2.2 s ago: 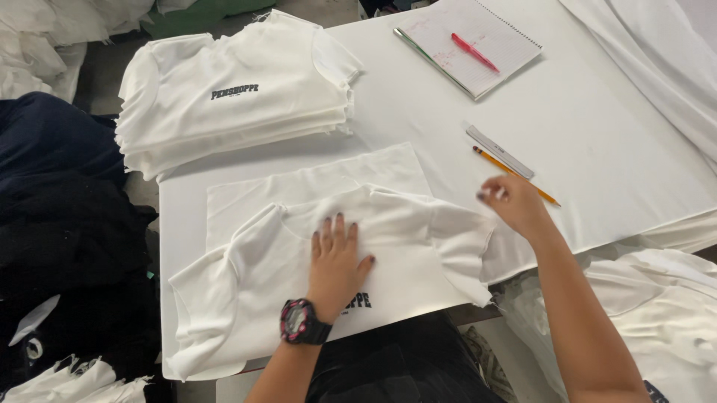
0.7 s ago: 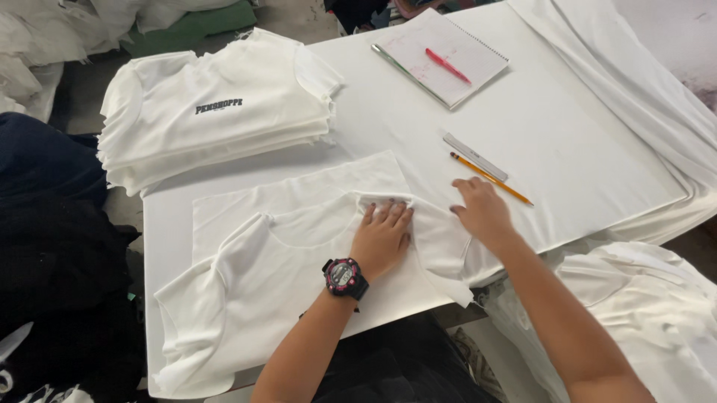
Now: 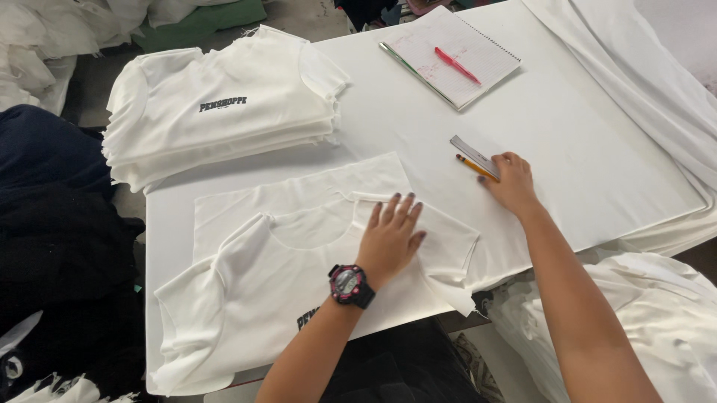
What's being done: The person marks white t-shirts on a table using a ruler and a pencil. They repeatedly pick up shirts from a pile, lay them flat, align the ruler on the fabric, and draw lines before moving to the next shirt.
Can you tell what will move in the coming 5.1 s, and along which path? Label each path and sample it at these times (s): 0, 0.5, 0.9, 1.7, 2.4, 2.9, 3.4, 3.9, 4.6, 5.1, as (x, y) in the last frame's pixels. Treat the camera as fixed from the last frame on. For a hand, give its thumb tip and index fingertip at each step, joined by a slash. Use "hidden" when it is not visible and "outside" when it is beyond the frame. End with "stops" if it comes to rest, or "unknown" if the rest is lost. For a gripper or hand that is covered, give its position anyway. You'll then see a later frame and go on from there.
yellow pencil: (493, 178) (479, 196) (460, 215) (460, 217) (466, 217) (467, 218) (486, 221) (493, 226) (470, 211) (464, 205)
small metal ruler: (479, 159) (448, 197) (441, 215) (440, 217) (442, 218) (440, 218) (446, 222) (448, 222) (439, 219) (435, 218)
left hand: (423, 241)/(420, 210) (446, 253)/(446, 228) (452, 258)/(437, 226) (452, 257)/(434, 228) (453, 256)/(435, 226) (453, 256)/(435, 226) (454, 255)/(448, 227) (455, 255)/(450, 229) (453, 259)/(446, 232) (453, 256)/(444, 232)
right hand: (475, 181)/(490, 159) (469, 211)/(468, 208) (457, 231)/(458, 228) (458, 235)/(455, 229) (455, 232)/(463, 228) (455, 231)/(465, 228) (476, 238)/(486, 225) (480, 243)/(493, 228) (438, 219)/(444, 215) (434, 211)/(438, 212)

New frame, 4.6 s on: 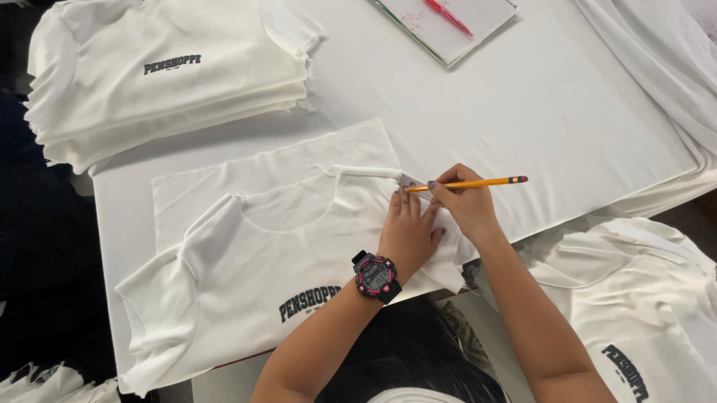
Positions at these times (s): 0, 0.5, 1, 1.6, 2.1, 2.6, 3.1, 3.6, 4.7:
yellow pencil: (466, 185) (459, 179) (452, 166) (528, 200) (529, 196) (506, 231) (483, 217) (379, 237) (277, 222)
small metal ruler: (431, 194) (427, 193) (421, 190) (438, 197) (436, 196) (441, 198) (460, 191) (357, 212) (371, 214)
left hand: (446, 235)/(437, 206) (446, 233)/(436, 206) (446, 234)/(437, 206) (447, 233)/(439, 202) (445, 232)/(438, 202) (449, 231)/(443, 200) (291, 223)/(278, 200) (161, 247)/(145, 262) (150, 260)/(149, 260)
right hand: (430, 194)/(436, 189) (426, 185)/(430, 186) (422, 175)/(426, 179) (476, 203)/(487, 205) (483, 206)/(490, 207) (472, 215)/(471, 202) (476, 205)/(477, 201) (382, 233)/(379, 226) (259, 206)/(259, 202)

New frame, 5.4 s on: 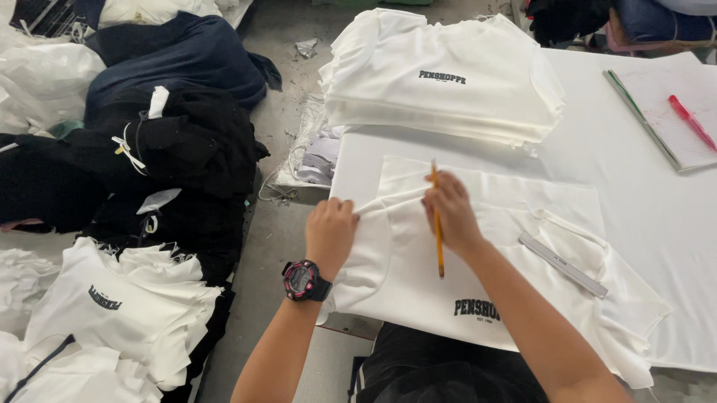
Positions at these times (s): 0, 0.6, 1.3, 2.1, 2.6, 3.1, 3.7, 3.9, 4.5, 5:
yellow pencil: (437, 219) (427, 241) (416, 237) (517, 260) (484, 257) (385, 254) (392, 262) (395, 259) (447, 227) (445, 207)
small metal ruler: (562, 265) (562, 265) (562, 265) (570, 273) (503, 227) (357, 233) (346, 236) stops
left hand: (363, 222)/(354, 219) (388, 201)/(378, 205) (353, 211)/(334, 221) (393, 248)/(385, 217) (309, 276)/(300, 257) (362, 281)/(339, 259) (389, 268)/(365, 240) (390, 262)/(376, 236) (401, 250)/(378, 230) (406, 251)/(378, 229)
right hand: (423, 205)/(424, 206) (415, 228)/(422, 227) (414, 229)/(415, 228) (514, 250)/(518, 241) (483, 242)/(470, 241) (375, 246)/(376, 244) (384, 253)/(379, 245) (386, 252)/(378, 242) (420, 214)/(409, 207) (404, 218)/(406, 215)

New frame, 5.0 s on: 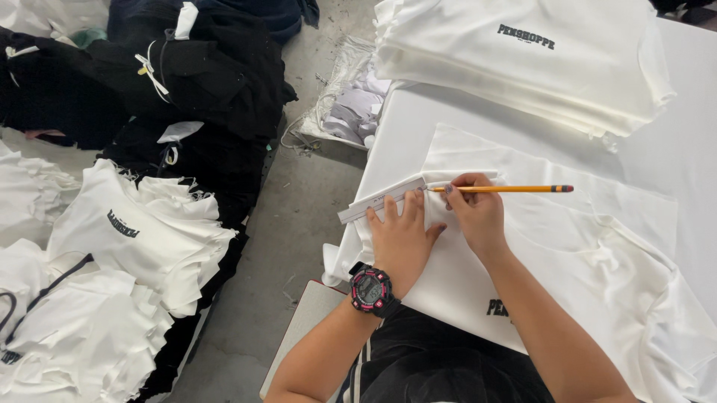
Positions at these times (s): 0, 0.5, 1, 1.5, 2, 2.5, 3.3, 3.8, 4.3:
yellow pencil: (501, 189) (489, 186) (459, 182) (404, 179) (388, 187) (462, 181) (575, 277) outside outside
small metal ruler: (382, 200) (381, 200) (382, 199) (366, 207) (365, 210) (383, 194) (602, 244) outside outside
left hand: (445, 230)/(417, 200) (444, 230)/(417, 199) (443, 230)/(416, 198) (421, 230)/(417, 225) (429, 227)/(422, 219) (440, 222)/(422, 208) (556, 273)/(567, 272) (457, 205)/(451, 181) (427, 190)/(420, 186)
right hand: (450, 193)/(452, 191) (445, 193)/(451, 193) (434, 196)/(433, 193) (371, 211)/(374, 209) (368, 218)/(371, 216) (407, 207)/(395, 204) (609, 285)/(609, 267) outside (690, 305)/(698, 291)

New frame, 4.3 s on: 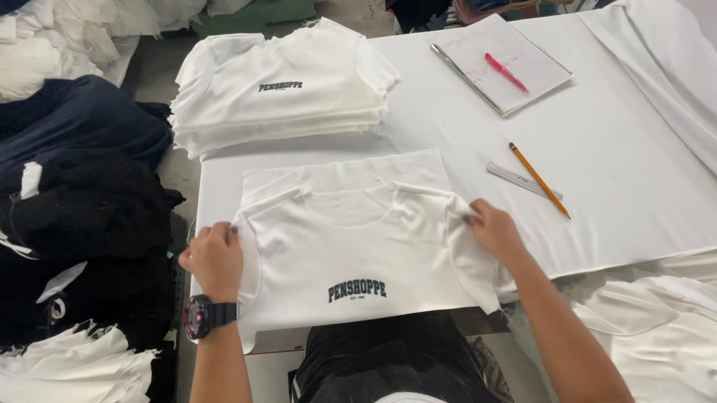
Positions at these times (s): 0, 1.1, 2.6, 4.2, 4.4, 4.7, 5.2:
white Penshoppe t-shirt: (354, 252) (294, 47) (276, 82) stops
white Penshoppe t-shirt: (667, 353) hidden outside (536, 366) (392, 244) (366, 230) (362, 241)
left hand: (236, 232)/(231, 231) (76, 31)/(83, 29) (514, 332)/(524, 356) (347, 315)/(346, 298) (246, 229)/(221, 231) (290, 230)/(283, 213) (462, 255)/(467, 249)
right hand: (469, 222)/(471, 210) (438, 5)/outside (574, 380)/(592, 364) unknown

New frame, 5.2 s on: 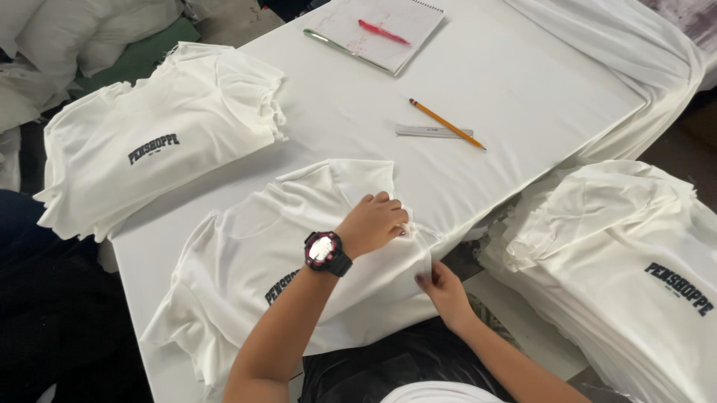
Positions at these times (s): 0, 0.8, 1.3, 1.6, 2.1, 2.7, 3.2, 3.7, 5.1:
white Penshoppe t-shirt: (297, 269) (296, 269) (291, 270) (291, 271) (294, 271) (282, 277) (302, 273) (293, 286) (292, 289)
left hand: (405, 236)/(406, 229) (398, 223)/(389, 222) (383, 223)/(371, 228) (382, 229)/(363, 233) (378, 231)/(356, 236) (378, 220)/(361, 218) (271, 388)/(260, 388) outside (207, 395)/(214, 401)
right hand: (419, 277)/(420, 269) (409, 254)/(411, 244) (396, 248)/(400, 246) (393, 247)/(396, 246) (394, 241)/(404, 241) (401, 233)/(404, 235) (419, 224)/(420, 222) (420, 233)/(421, 239) (425, 236)/(429, 244)

